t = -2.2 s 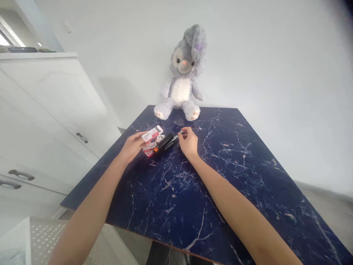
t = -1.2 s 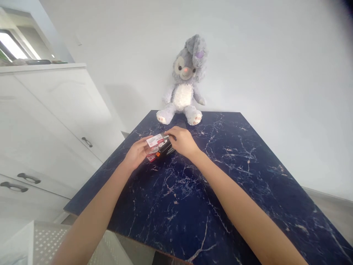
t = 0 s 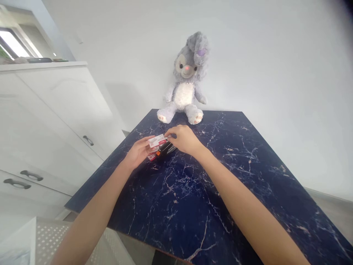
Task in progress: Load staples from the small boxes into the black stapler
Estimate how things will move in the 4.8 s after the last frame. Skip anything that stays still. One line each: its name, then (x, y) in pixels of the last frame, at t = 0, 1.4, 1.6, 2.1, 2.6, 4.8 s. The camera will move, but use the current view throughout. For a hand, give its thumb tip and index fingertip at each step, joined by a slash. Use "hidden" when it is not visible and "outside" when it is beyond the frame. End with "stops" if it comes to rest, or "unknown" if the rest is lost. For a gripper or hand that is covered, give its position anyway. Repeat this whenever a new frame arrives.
red and white staple box: (157, 141) (158, 138) (158, 138) (144, 144) hidden hidden
left hand: (151, 141)/(155, 137) (152, 142)/(153, 136) (152, 141)/(154, 136) (145, 144)/(145, 142) (161, 161)/(162, 144) unknown
right hand: (170, 137)/(164, 137) (167, 133)/(166, 133) (165, 134)/(163, 135) (181, 142)/(180, 138) (180, 146)/(179, 136) (171, 242)/(172, 240)

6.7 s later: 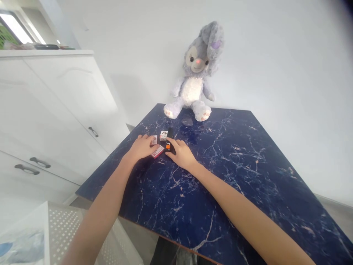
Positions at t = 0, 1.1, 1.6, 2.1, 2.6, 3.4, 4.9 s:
black stapler with orange button: (170, 140) (169, 140) (185, 150) (213, 173) (214, 163) (214, 164) (222, 163)
red and white staple box: hidden hidden hidden (192, 159) (195, 154) hidden (203, 152)
red and white staple box: hidden (158, 149) (170, 157) (190, 173) stops
small white box with black picture: (164, 135) (164, 135) (184, 143) (215, 155) stops
right hand: (168, 152)/(167, 138) (210, 175)/(203, 167) (210, 174)/(207, 157) (214, 176)/(217, 166) (219, 170)/(225, 168) (220, 170)/(226, 170) (232, 171)/(230, 159)

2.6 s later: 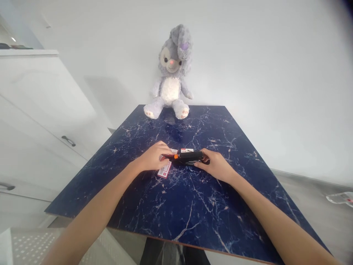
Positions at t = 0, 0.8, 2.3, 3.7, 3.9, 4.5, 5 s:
red and white staple box: (173, 152) hidden (177, 149) (176, 179) (186, 165) (191, 166) (183, 158)
left hand: (168, 160)/(176, 156) (176, 158)/(179, 156) (177, 155)/(176, 145) (177, 155)/(179, 156) (174, 153)/(182, 156) (184, 165)/(190, 159) (178, 155)/(180, 152)
right hand: (196, 163)/(201, 160) (197, 163)/(202, 162) (204, 162)/(200, 151) (183, 188)/(179, 178) (195, 165)/(189, 162) (199, 158)/(193, 158) (194, 167)/(193, 156)

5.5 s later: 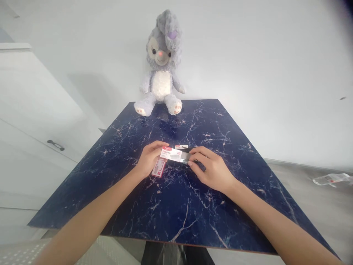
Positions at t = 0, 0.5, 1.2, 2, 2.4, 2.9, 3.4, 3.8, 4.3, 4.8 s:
black stapler with orange button: (183, 161) (183, 161) (183, 161) (186, 154) stops
red and white staple box: (172, 155) (174, 150) (182, 166) (171, 172) stops
silver strip of staples: hidden (206, 145) (194, 151) (202, 152) (201, 155) (200, 155) (199, 157) hidden hidden hidden
left hand: (166, 149)/(168, 147) (169, 149)/(169, 147) (175, 171)/(184, 155) (167, 155)/(174, 154) (166, 154)/(174, 153) (166, 153)/(174, 148) (166, 154)/(175, 151) (168, 156)/(175, 151) stops
right hand: (192, 163)/(189, 162) (214, 143)/(211, 146) (198, 153)/(197, 155) (203, 154)/(202, 150) (201, 155)/(200, 153) (202, 154)/(200, 156) (203, 155)/(200, 157) (202, 154)/(199, 157) (204, 150)/(200, 151) (204, 155)/(204, 158)

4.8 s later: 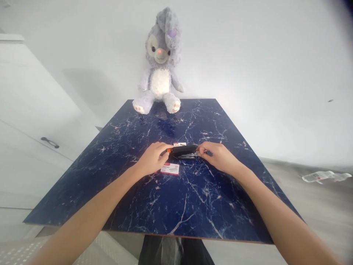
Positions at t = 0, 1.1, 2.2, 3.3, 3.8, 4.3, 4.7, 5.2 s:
red and white staple box: (170, 169) (170, 169) (172, 171) (182, 164) stops
red and white staple box: hidden hidden hidden (154, 162) (154, 160) (163, 157) (179, 160) (179, 156)
red and white staple box: (150, 155) (150, 155) (150, 155) (147, 159) (149, 160) (165, 164) (180, 166) (180, 164)
left hand: (168, 152)/(174, 148) (171, 158)/(174, 144) (176, 177)/(184, 159) (152, 171)/(158, 155) (152, 170)/(155, 157) (164, 166)/(163, 157) (180, 173)/(182, 156) (179, 170)/(180, 144)
right hand: (202, 153)/(202, 155) (204, 158)/(203, 132) (196, 156)/(200, 131) (197, 157)/(192, 138) stops

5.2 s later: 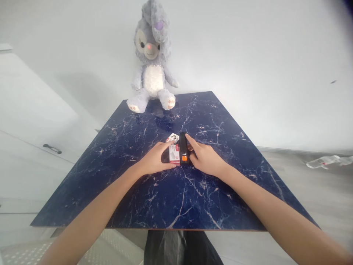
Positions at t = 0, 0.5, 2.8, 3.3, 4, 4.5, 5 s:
black stapler with orange button: (184, 147) (184, 147) (199, 145) (230, 130) (226, 130) (228, 125) (231, 127)
red and white staple box: (175, 163) (175, 163) (192, 159) (224, 140) stops
red and white staple box: (174, 152) (175, 153) (190, 149) (220, 133) (220, 131) (223, 131) (223, 132)
red and white staple box: (174, 160) (175, 160) (191, 157) (222, 139) (221, 138) (224, 137) (224, 138)
small white box with black picture: (173, 138) (173, 138) (187, 137) (216, 123) stops
left hand: (176, 166)/(175, 140) (176, 165)/(176, 141) (191, 163)/(186, 136) (221, 146)/(216, 124) (222, 146)/(213, 121) (226, 143)/(217, 122) (179, 135)/(179, 132)

